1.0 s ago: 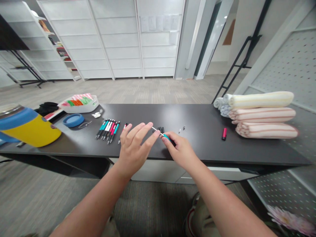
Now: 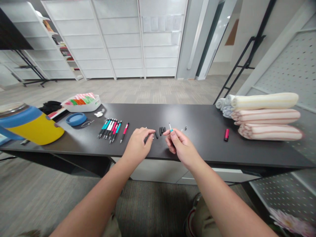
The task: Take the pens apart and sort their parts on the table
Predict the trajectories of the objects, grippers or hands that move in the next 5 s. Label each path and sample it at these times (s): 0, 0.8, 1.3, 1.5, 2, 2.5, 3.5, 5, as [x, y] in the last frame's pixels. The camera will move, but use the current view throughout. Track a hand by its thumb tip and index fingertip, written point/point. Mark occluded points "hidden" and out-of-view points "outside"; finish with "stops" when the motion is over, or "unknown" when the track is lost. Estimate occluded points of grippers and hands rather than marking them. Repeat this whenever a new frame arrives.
teal pen barrel: [172, 133] [171, 134] [174, 136] [173, 138] [173, 138] [170, 140] stops
white ink refill: [170, 127] [168, 127] [167, 130] [164, 132] [164, 132] [162, 136] hidden hidden
thin black pen tube: [156, 135] [157, 132] [155, 128] [155, 130] [155, 129] [156, 134] [160, 136] [161, 138]
right hand: [171, 132]/[164, 136] [169, 131]/[164, 137] [168, 135]/[167, 136] [167, 137]/[165, 138] [167, 138]/[165, 139] [165, 141]/[162, 138] [165, 141]/[164, 140] [164, 143]/[166, 140]

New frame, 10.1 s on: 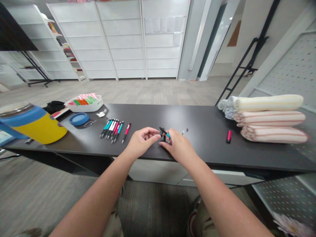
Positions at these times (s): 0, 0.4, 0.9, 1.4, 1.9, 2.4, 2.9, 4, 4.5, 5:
teal pen barrel: [168, 136] [164, 141] [165, 142] [165, 141] [166, 138] [173, 137] [170, 139] stops
black rubber pen grip: [162, 132] [162, 132] [162, 132] [162, 132] [162, 132] [160, 142] [153, 130] [159, 131] [162, 133] hidden
left hand: [160, 136]/[159, 134] [160, 138]/[159, 139] [160, 138]/[161, 133] [159, 136]/[159, 134] [159, 136]/[159, 133] [162, 144]/[158, 144] [155, 131]/[154, 125] [159, 135]/[158, 131] [161, 136]/[160, 131] [160, 133]/[158, 131]
right hand: [162, 143]/[166, 140] [158, 149]/[163, 145] [158, 148]/[162, 144] [161, 141]/[163, 142] [165, 137]/[165, 142] [167, 134]/[167, 140] [165, 137]/[165, 140] [164, 138]/[165, 140] [165, 138]/[167, 140] [162, 140]/[165, 141]

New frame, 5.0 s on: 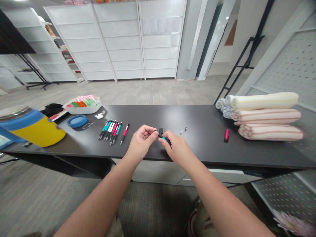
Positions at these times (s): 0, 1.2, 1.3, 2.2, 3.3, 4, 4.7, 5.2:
teal pen barrel: [166, 140] [162, 135] [162, 135] [146, 137] [146, 140] [156, 139] hidden hidden
black rubber pen grip: hidden [152, 128] [152, 128] [150, 131] [143, 124] [162, 138] stops
silver pen tip: [181, 131] [181, 131] [181, 131] [181, 131] [184, 131] [168, 137] stops
left hand: [158, 133]/[156, 131] [156, 128]/[160, 131] [156, 128]/[160, 132] [153, 135]/[156, 133] [147, 126]/[151, 127] [160, 142]/[160, 138] stops
right hand: [160, 140]/[163, 141] [162, 139]/[161, 144] [162, 139]/[160, 144] [188, 132]/[186, 128] [186, 131]/[187, 131] [169, 139]/[169, 138] [168, 139]/[168, 138] [167, 140]/[166, 139]

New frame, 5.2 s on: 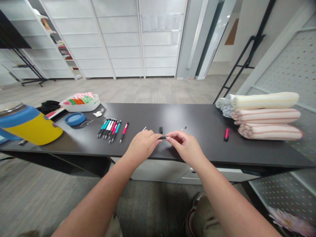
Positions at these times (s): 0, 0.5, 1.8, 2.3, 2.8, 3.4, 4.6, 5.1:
teal pen barrel: hidden hidden [153, 137] [150, 128] [147, 128] [133, 125] [128, 126] [134, 127]
red pen barrel: [227, 134] [227, 134] [227, 134] [227, 134] [227, 134] [227, 134] [226, 131] [200, 119]
left hand: [160, 141]/[160, 138] [159, 143]/[161, 139] [157, 140]/[160, 136] [153, 126]/[156, 128] [156, 128]/[153, 130] [133, 130]/[132, 131] [128, 131]/[128, 133] [139, 135]/[137, 138]
right hand: [167, 139]/[166, 138] [167, 137]/[169, 146] [165, 140]/[169, 150] [166, 140]/[165, 149] [161, 143]/[161, 147] [167, 138]/[167, 140] [229, 133]/[230, 131] [204, 125]/[202, 118]

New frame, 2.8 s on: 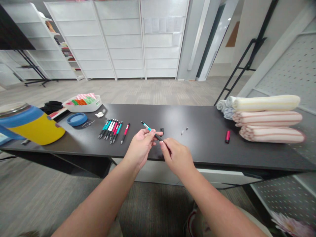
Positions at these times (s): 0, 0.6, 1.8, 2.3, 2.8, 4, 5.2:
teal pen barrel: [149, 129] [135, 126] [130, 127] [135, 128] [135, 130] [154, 132] [153, 135]
red pen barrel: [228, 136] [228, 136] [228, 133] [201, 121] [209, 127] [215, 135] [215, 135]
black rubber pen grip: [159, 138] hidden hidden hidden hidden [166, 140] hidden
left hand: [157, 130]/[155, 131] [134, 131]/[133, 132] [129, 132]/[129, 133] [141, 136]/[138, 139] [134, 134]/[129, 137] [160, 133]/[159, 132] [161, 135]/[159, 135]
right hand: [162, 144]/[162, 149] [168, 139]/[168, 142] [230, 135]/[231, 133] [205, 126]/[203, 120] [212, 131]/[212, 127] [165, 141]/[166, 146] [165, 140]/[164, 141]

